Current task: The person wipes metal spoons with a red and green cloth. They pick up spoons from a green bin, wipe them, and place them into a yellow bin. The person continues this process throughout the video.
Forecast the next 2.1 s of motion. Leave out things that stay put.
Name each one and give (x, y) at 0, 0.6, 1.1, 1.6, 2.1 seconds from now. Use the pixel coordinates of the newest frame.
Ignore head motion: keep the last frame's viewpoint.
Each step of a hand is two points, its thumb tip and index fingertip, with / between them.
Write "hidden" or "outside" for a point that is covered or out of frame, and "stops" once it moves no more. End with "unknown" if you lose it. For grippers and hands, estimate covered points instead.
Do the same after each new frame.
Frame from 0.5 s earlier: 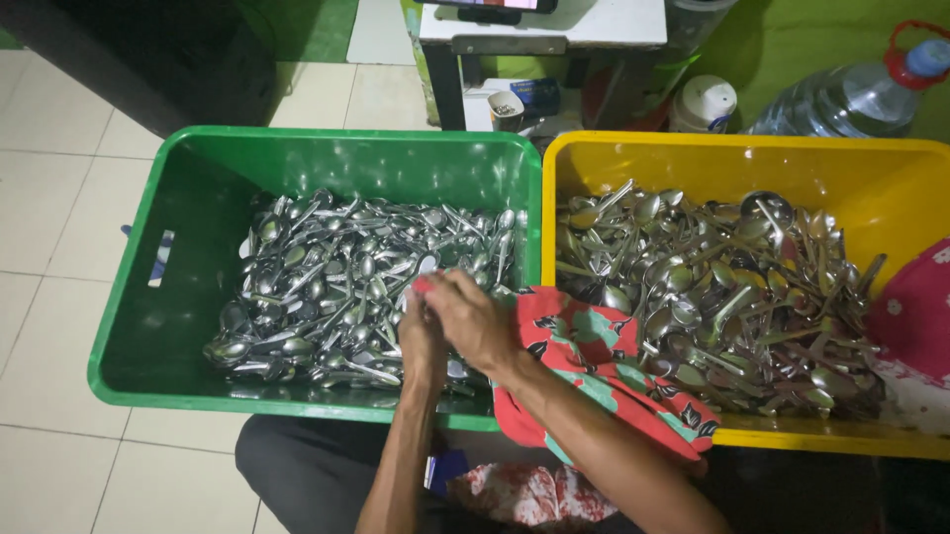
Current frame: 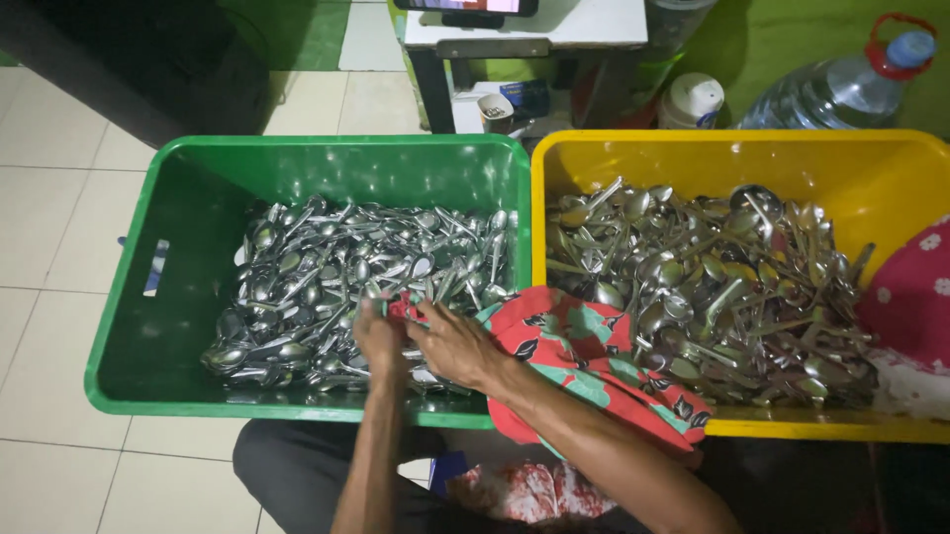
metal spoon: hidden hidden hidden (431, 229) (412, 264)
left hand: (367, 299)/(391, 299) (443, 187)/(430, 164) (448, 237)/(447, 237) (427, 241)/(418, 221) (404, 287)/(413, 298)
right hand: (426, 335)/(417, 326) (441, 355)/(443, 355) (450, 363)/(446, 369) (450, 359)/(448, 365) (445, 311)/(442, 307)

